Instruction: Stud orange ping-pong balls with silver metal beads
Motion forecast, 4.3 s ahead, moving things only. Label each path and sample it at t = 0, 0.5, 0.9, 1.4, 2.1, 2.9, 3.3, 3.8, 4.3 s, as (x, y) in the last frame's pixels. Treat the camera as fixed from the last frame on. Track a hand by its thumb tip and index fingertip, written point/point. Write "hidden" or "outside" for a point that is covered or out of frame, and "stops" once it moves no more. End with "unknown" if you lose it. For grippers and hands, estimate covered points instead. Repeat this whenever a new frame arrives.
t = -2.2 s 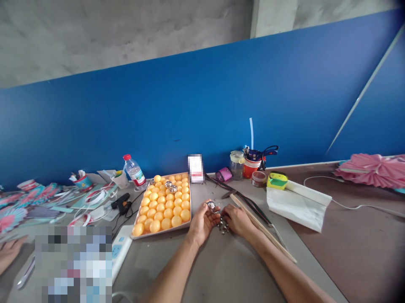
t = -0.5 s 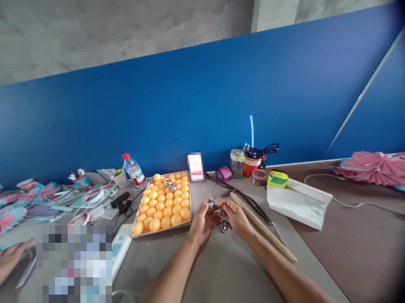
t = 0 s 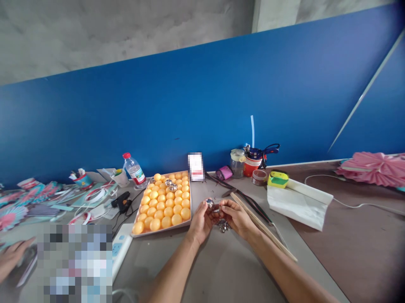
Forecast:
right hand: (222, 206)/(222, 206) (217, 210)/(218, 209) (217, 212)/(217, 212) (216, 212)/(218, 213) (225, 209)/(222, 206) (226, 215)/(222, 214) (222, 214)/(219, 213) (224, 208)/(220, 211) (223, 208)/(219, 207)

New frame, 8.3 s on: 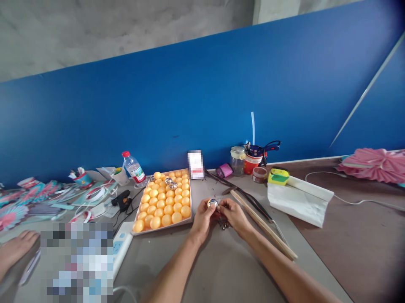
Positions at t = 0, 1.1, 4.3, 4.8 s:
right hand: (219, 206)/(221, 208) (226, 206)/(222, 208) (222, 206)/(221, 208) (224, 216)/(220, 215)

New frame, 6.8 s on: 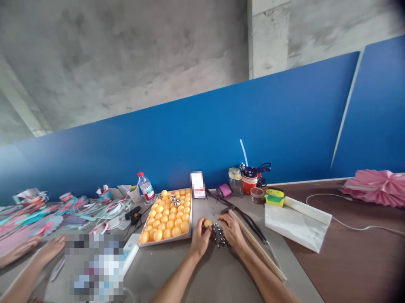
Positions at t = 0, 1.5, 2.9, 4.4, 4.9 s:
right hand: (223, 224)/(218, 224) (215, 222)/(216, 223) (214, 228)/(214, 229) (226, 230)/(225, 231) (220, 233)/(218, 229)

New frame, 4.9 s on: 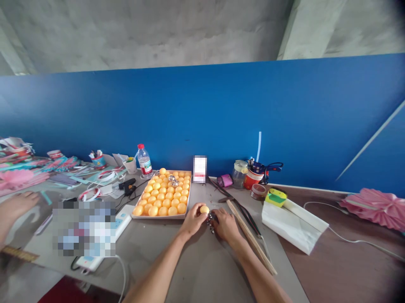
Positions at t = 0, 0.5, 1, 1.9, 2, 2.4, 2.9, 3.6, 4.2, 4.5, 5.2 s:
right hand: (214, 219)/(212, 215) (216, 215)/(213, 217) (214, 217)/(213, 220) (215, 211)/(213, 213) (214, 211)/(212, 212) (212, 213)/(210, 213) (213, 214)/(211, 217) (213, 212)/(214, 214) (216, 211)/(214, 210) (213, 221)/(212, 218) (222, 213)/(224, 216)

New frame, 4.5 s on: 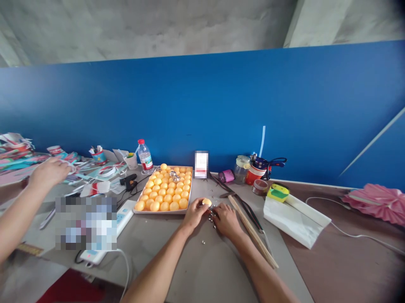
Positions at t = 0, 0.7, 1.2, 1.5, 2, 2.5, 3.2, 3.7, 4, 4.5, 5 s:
small silver metal bead: (203, 242) (203, 242) (203, 242) (203, 242) (203, 242) (203, 242) (202, 240) (213, 206) (215, 206) (213, 206) (211, 207)
right hand: (215, 215)/(213, 213) (224, 208)/(225, 211) (216, 203)/(215, 203) (213, 207)/(213, 208) (213, 210)/(213, 212) (217, 206)/(216, 205) (206, 244)/(202, 246) (214, 207)/(215, 208) (216, 203)/(217, 207) (214, 206)/(213, 204) (212, 208)/(211, 209)

